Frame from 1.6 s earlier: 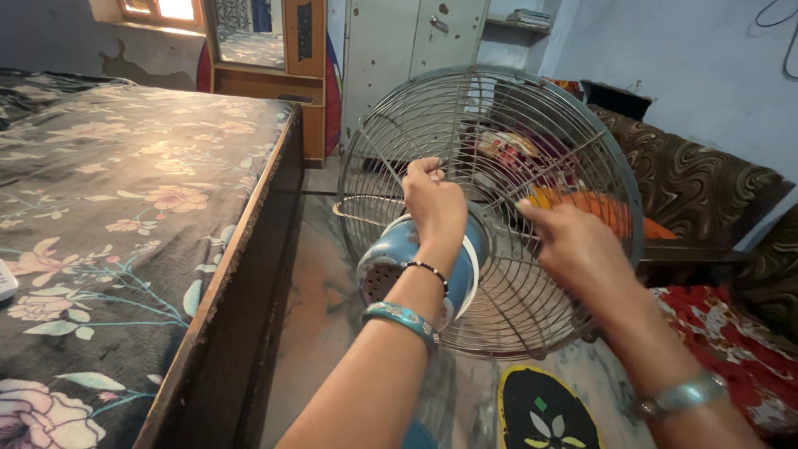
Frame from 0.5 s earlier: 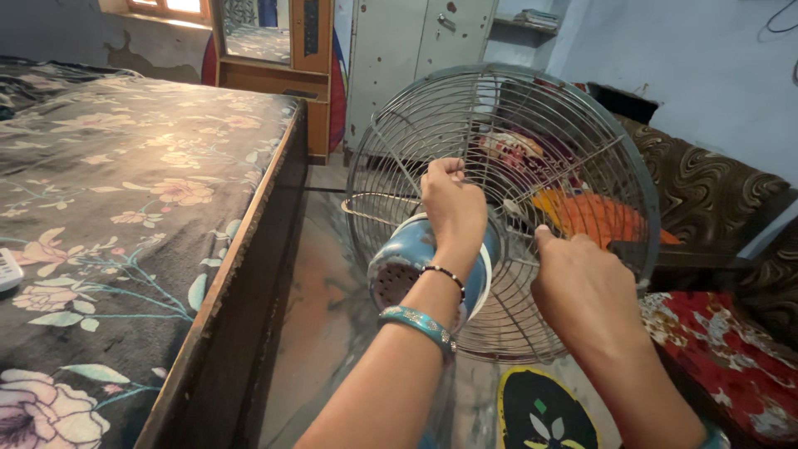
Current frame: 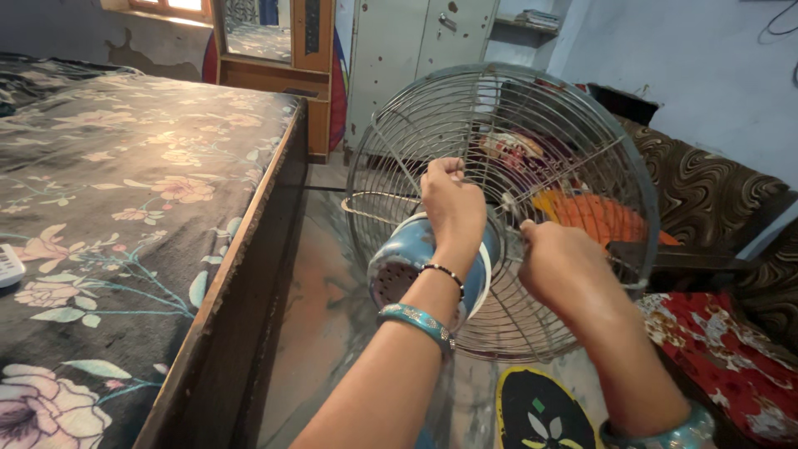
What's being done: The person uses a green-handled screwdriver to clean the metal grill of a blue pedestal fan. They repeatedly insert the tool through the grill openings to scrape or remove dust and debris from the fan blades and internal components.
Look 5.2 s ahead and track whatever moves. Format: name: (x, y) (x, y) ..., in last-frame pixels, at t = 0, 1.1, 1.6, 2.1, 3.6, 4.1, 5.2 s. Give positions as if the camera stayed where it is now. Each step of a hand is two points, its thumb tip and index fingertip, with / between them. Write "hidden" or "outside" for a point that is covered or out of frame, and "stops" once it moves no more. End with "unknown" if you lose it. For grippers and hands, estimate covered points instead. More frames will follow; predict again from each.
green and black handled brush tool: (521, 218) (516, 237) (506, 239) (506, 231) (470, 204) (502, 167) (487, 184)
left hand: (455, 182)/(458, 164) (459, 185)/(459, 165) (459, 183)/(458, 165) (451, 180)/(453, 162) (445, 176)/(441, 159) (453, 166)/(448, 158) (452, 174)/(449, 159)
right hand: (539, 260)/(522, 231) (535, 282)/(522, 250) (511, 263)/(516, 275) (511, 265)/(505, 250) (475, 220)/(481, 225) (531, 204)/(508, 170) (496, 188)/(483, 188)

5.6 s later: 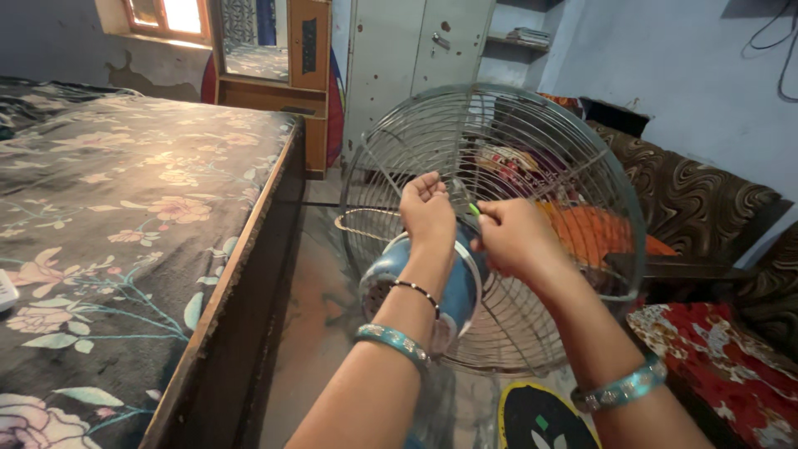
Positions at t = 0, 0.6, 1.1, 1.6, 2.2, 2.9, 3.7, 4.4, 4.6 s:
green and black handled brush tool: (473, 208) (479, 219) (477, 226) (478, 229) (473, 212) (472, 211) (485, 178) (481, 179) (482, 185)
right hand: (483, 220)/(471, 206) (496, 219)/(484, 206) (488, 244)/(479, 231) (495, 236)/(483, 222) (486, 240)/(485, 238) (478, 218)/(463, 218) (496, 205)/(492, 185) stops

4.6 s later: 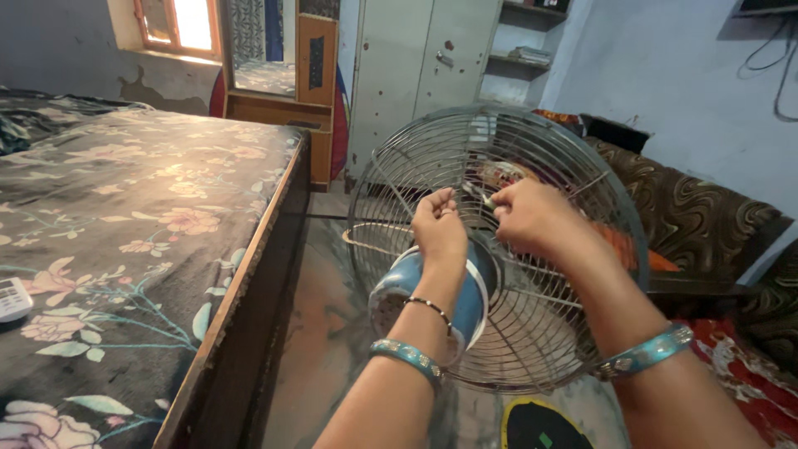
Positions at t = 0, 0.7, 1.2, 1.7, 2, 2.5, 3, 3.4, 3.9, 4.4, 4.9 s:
green and black handled brush tool: (486, 201) (495, 174) (507, 192) (491, 205) (519, 173) (488, 217) (510, 164) (544, 178) (585, 168) (554, 169) (567, 129)
left hand: (448, 206)/(450, 192) (453, 202)/(452, 192) (455, 206)/(453, 191) (458, 206)/(454, 189) (458, 205)/(454, 189) (457, 206)/(453, 189) (460, 207)/(456, 191) stops
right hand: (499, 219)/(494, 203) (507, 204)/(501, 178) (523, 218)/(515, 197) (513, 252)/(496, 209) (534, 212)/(527, 176) (509, 272)/(494, 223) (544, 207)/(523, 169) (563, 211)/(549, 179) (602, 200)/(592, 171) (568, 199)/(558, 171) (577, 155)/(566, 131)

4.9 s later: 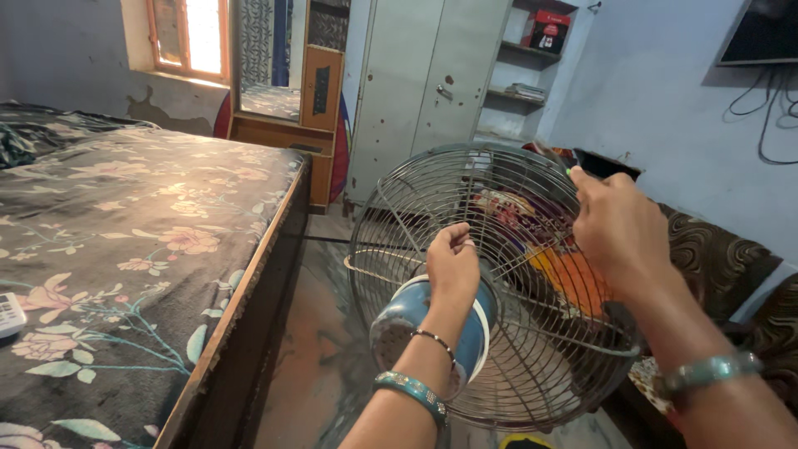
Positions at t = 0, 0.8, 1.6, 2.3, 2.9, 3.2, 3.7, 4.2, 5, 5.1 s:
blue pedestal fan: (483, 291) (482, 296) (478, 306) (472, 304) (467, 290) (476, 292) (481, 298) (481, 300) (452, 280) (447, 274)
green and black handled brush tool: (570, 170) (633, 251) (601, 281) (511, 352) (494, 413) (454, 406) (450, 394) (443, 398) (475, 415) (464, 402)
left hand: (468, 240)/(467, 228) (467, 243)/(465, 229) (455, 256)/(455, 240) (459, 306)/(451, 281) (477, 349)/(444, 259) (481, 361)/(461, 263) (475, 364)/(462, 264) (467, 365)/(461, 266) (424, 397)/(403, 376) (419, 384)/(408, 370)
right hand: (580, 196)/(569, 171) (653, 277)/(647, 250) (601, 305)/(606, 266) (518, 384)/(515, 345) (505, 437)/(501, 408) (463, 418)/(458, 402) (459, 415)/(454, 408) (448, 418)/(444, 414) (489, 441)/(481, 414) (481, 424)/(473, 409)

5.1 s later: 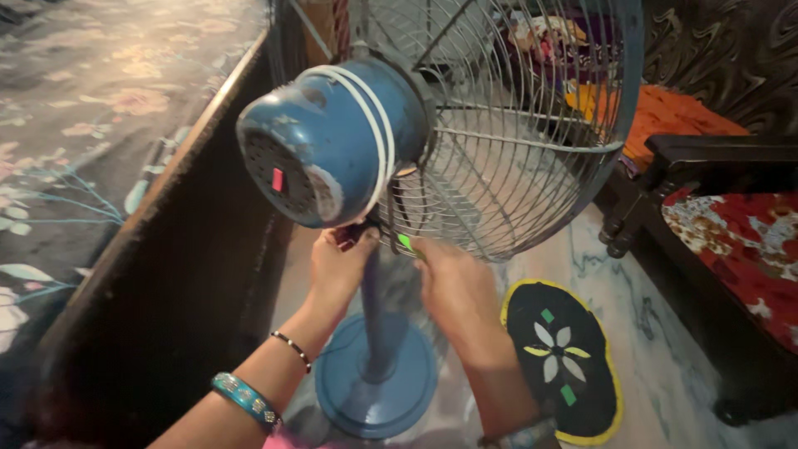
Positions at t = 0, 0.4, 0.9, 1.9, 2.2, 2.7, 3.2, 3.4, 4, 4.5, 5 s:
blue pedestal fan: (397, 107) (389, 105) (396, 108) (398, 106) (399, 105) (401, 110) (401, 115) (400, 112) (400, 115) (404, 115) (408, 119)
green and black handled brush tool: (404, 239) (385, 210) (389, 210) (387, 229) (386, 236) (431, 243) (396, 213) (401, 214) (401, 225) (436, 254) (398, 233)
left hand: (371, 230)/(363, 218) (359, 223)/(353, 225) (365, 225)/(366, 217) (355, 235)/(360, 222) (361, 236)/(361, 222) (363, 239)/(364, 223) (363, 244)/(361, 222) (364, 244)/(363, 221) (364, 245)/(361, 221) stops
right hand: (422, 260)/(416, 246) (385, 235)/(386, 233) (388, 240)/(385, 240) (351, 261)/(353, 256) (376, 248)/(382, 241) (439, 267)/(434, 248) (406, 224)/(401, 216) (415, 230)/(410, 219) (410, 238)/(407, 233) (448, 265)/(442, 258) (413, 242)/(409, 249)

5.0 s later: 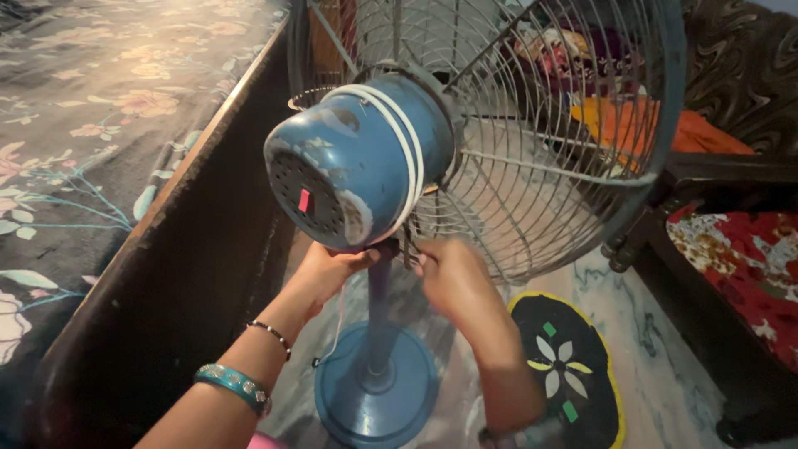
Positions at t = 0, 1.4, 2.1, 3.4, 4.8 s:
blue pedestal fan: (421, 125) (447, 152) (434, 135) (544, 175) (511, 165)
green and black handled brush tool: (410, 243) (757, 59) (686, 77) (718, 106) (444, 220)
left hand: (377, 256)/(375, 237) (450, 251)/(440, 231) (429, 249)/(404, 166) (523, 294)/(544, 239) (394, 131)/(313, 77)
right hand: (425, 253)/(421, 260) (720, 92)/(733, 119) (664, 102)/(670, 100) (696, 117)/(713, 94) (443, 259)/(448, 221)

